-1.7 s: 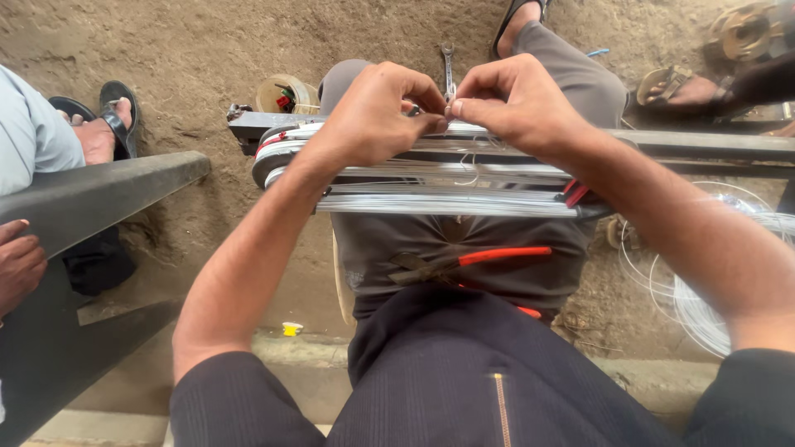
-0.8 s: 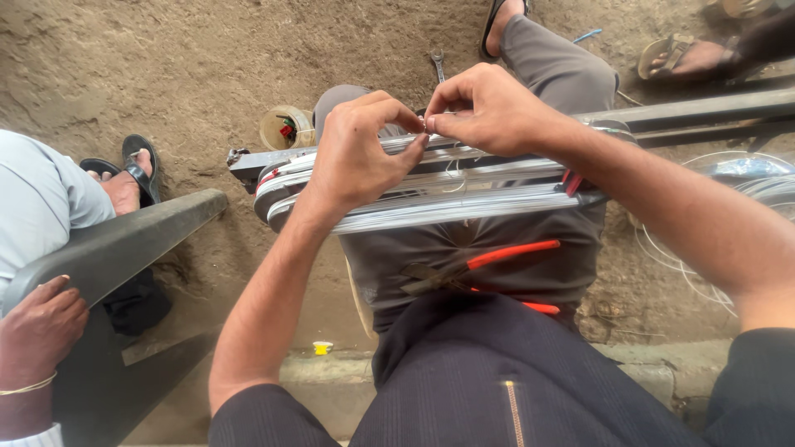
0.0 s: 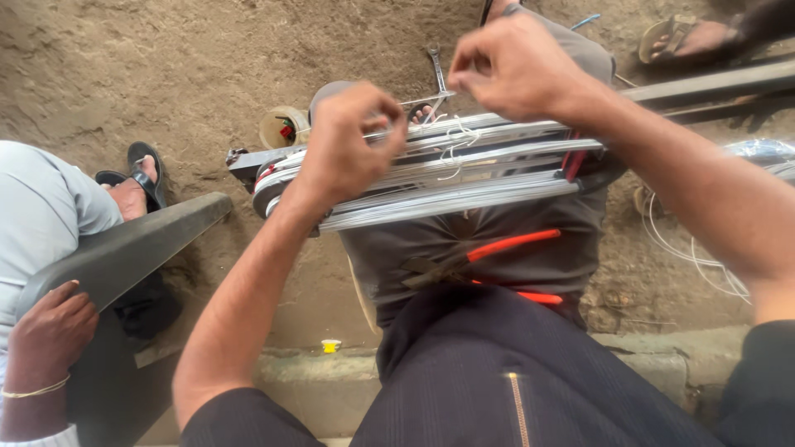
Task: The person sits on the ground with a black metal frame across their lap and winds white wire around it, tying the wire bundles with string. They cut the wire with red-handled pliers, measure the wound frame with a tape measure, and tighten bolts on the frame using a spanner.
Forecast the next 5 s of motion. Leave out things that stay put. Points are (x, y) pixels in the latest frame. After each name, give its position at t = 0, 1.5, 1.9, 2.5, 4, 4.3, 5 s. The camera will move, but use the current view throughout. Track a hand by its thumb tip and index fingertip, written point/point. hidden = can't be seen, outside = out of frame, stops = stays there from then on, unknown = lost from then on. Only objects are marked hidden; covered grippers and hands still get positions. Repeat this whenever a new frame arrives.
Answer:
red-handled pliers: (471, 268) (471, 268) (471, 268) (471, 268) (502, 289) (585, 262) (529, 82)
piece of white string: (422, 101) (392, 94) (388, 95) (383, 93) hidden (442, 101) hidden
left hand: (406, 126)/(402, 118) (385, 101)/(391, 102) (385, 101)/(385, 109) (396, 107)/(399, 111) unknown
right hand: (445, 85)/(450, 81) outside unknown

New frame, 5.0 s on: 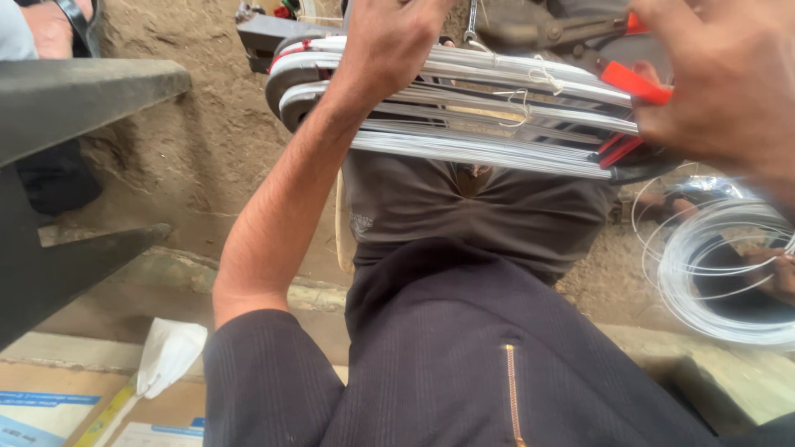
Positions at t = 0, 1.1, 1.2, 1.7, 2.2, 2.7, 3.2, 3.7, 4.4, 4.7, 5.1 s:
black metal frame wound with white wire: (491, 99) (491, 99) (491, 99) (491, 99) (490, 103) (489, 108) (473, 108) (457, 114) (451, 112) (449, 108) (445, 106)
red-handled pliers: (602, 43) (511, 229) (481, 225) (472, 220) stops
piece of white string: hidden hidden hidden outside (560, 2) (576, 66) (558, 53) (456, 48) (446, 39) (440, 41) (430, 36)
left hand: outside/(430, 14) outside/(438, 21) outside/(472, 8) (481, 4)/(474, 1) (500, 82)/(464, 48) (442, 130)/(455, 69) (449, 167)/(463, 84) (410, 115)/(429, 98) (416, 112)/(421, 72) (421, 115)/(414, 106) (416, 111)/(424, 74)
right hand: (637, 75)/(641, 21) (524, 269)/(520, 199) (486, 262)/(491, 198) outside (666, 26)/(655, 35) (656, 64)/(643, 81) (623, 79)/(613, 81) (480, 99)/(474, 88) (457, 101)/(443, 100) (456, 91)/(452, 81) (455, 86)/(443, 63)

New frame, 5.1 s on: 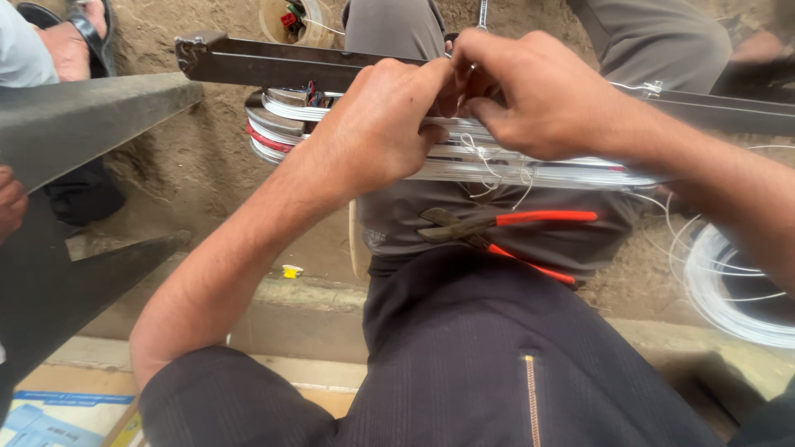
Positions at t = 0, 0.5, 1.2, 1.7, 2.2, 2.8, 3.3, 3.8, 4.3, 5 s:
black metal frame wound with white wire: (466, 128) (456, 135) (470, 130) (466, 128) (471, 128) (482, 114) (489, 115) (483, 123) (469, 119) (469, 119)
piece of white string: (450, 56) hidden hidden (454, 61) (450, 53) (455, 55) (460, 65) (494, 71) (452, 50) (455, 62)
left hand: (436, 131)/(443, 95) (438, 122)/(448, 96) (444, 117)/(459, 117) (441, 85)/(433, 77) (431, 132)/(453, 117) (442, 117)/(454, 115) (438, 110)/(450, 106) (445, 101)/(446, 89) (431, 66)/(441, 50) (449, 93)/(442, 76)
right hand: (475, 104)/(462, 82) (477, 106)/(455, 99) (474, 88)/(456, 60) (476, 122)/(454, 105) (466, 106)/(458, 110) (468, 91)/(458, 110) (456, 98)/(456, 115) (512, 71)/(508, 88) (466, 86)/(454, 91) (464, 83)/(461, 87)

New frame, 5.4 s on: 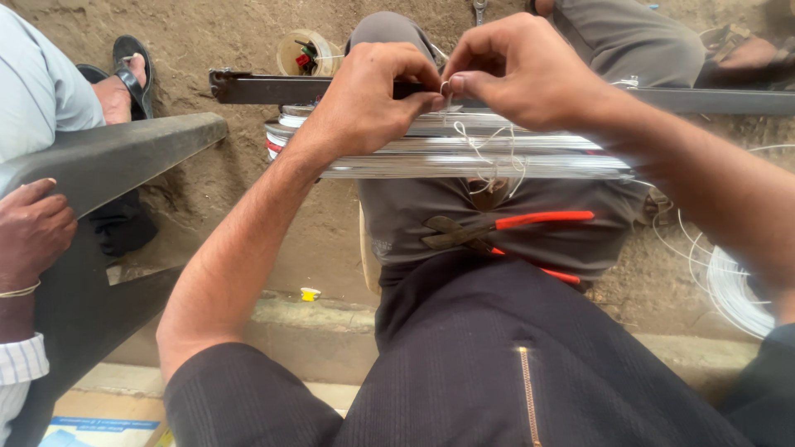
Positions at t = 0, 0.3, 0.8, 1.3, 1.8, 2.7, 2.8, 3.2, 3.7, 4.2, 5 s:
piece of white string: (443, 87) (441, 89) (439, 86) (451, 74) (471, 84) (465, 56) (462, 51) (450, 58) (449, 66) (460, 79) (458, 83)
left hand: (438, 101)/(434, 87) (434, 99)/(429, 86) (437, 82)/(431, 76) (448, 60)/(442, 77) (489, 33)/(495, 47) (455, 55)/(441, 82) (447, 53)/(435, 82) (421, 26)/(424, 58) (432, 24)/(421, 13) (448, 112)/(443, 105) (455, 112)/(438, 100)
right hand: (454, 81)/(448, 83) (449, 84)/(438, 58) (446, 76)/(441, 54) (464, 103)/(455, 95) (470, 100)/(460, 89) (511, 95)/(483, 95) (514, 102)/(490, 98) (471, 85)/(459, 94) stops

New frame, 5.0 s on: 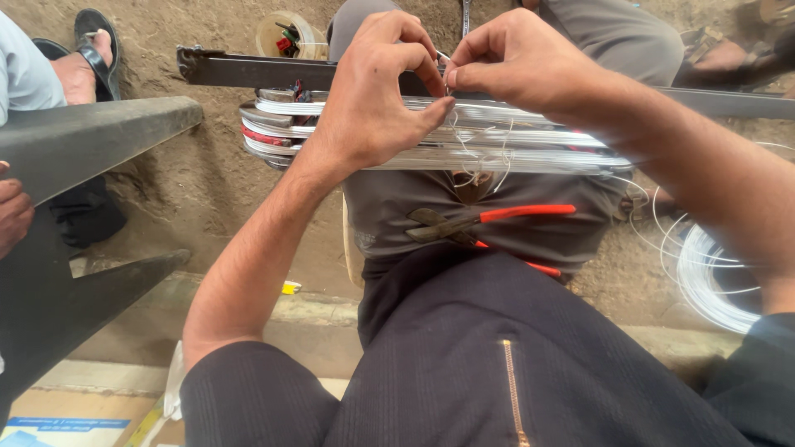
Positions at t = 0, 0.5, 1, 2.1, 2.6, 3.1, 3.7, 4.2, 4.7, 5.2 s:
black metal frame wound with white wire: (447, 124) (447, 124) (447, 124) (447, 124) (447, 124) (447, 124) (447, 124) (447, 124) (473, 117) (483, 98)
red-handled pliers: (477, 228) (477, 228) (477, 228) (477, 228) (483, 233) (506, 258) (559, 101) (548, 88) (770, 239) (604, 265)
piece of white string: (446, 77) (439, 84) (437, 94) (450, 81) (429, 82) (410, 82) (440, 58) (406, 23) outside hidden
left hand: (443, 106)/(427, 93) (434, 100)/(417, 92) (416, 103)/(419, 81) (427, 81)/(439, 58) unknown
right hand: (454, 80)/(449, 86) (451, 86)/(450, 85) (470, 88)/(450, 86) (501, 84)/(490, 70) (513, 255)/(499, 241) (546, 300)/(550, 272) (605, 154)/(584, 85) (595, 148)/(568, 67) (710, 293)/(706, 217) (579, 304)/(572, 256)

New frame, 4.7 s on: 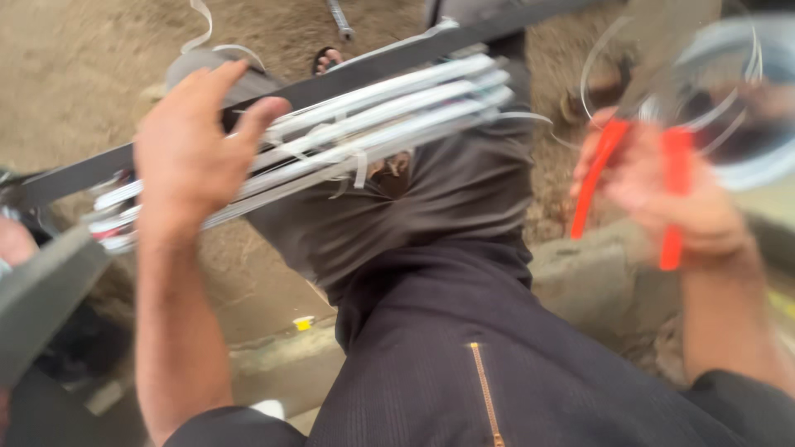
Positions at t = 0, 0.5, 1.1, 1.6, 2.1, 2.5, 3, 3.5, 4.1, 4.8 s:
black metal frame wound with white wire: (323, 128) (345, 95) (333, 111) (302, 95) (330, 126) (315, 165) (334, 223) (335, 213) (333, 173) (323, 162)
red-handled pliers: (646, 124) (535, 197) (589, 174) hidden hidden hidden (423, 115) hidden hidden hidden
steel spanner: (338, 16) (338, 16) (338, 16) (338, 16) (338, 16) (338, 16) (336, 24) (386, 30) (408, 28) (449, 25)
piece of white string: (201, 25) hidden hidden hidden (299, 56) stops
left hand: (281, 106)/(239, 64) (236, 68)/(205, 95) (242, 68)/(209, 95) (227, 25)/(198, 67) (244, 138)/(212, 142) (240, 185)/(210, 168) (196, 180)/(167, 175) (197, 177)/(175, 168) (302, 183)/(257, 174) (298, 154)/(257, 153)
right hand: (619, 198)/(594, 118) (529, 245)/(509, 199) (571, 199)/(565, 164) (495, 161)/(526, 141) (461, 126)/(480, 101) (451, 96)/(459, 68) (330, 34)/(308, 3) (435, 19)/(432, 4) (766, 167)/(755, 147) (470, 47)/(454, 42)

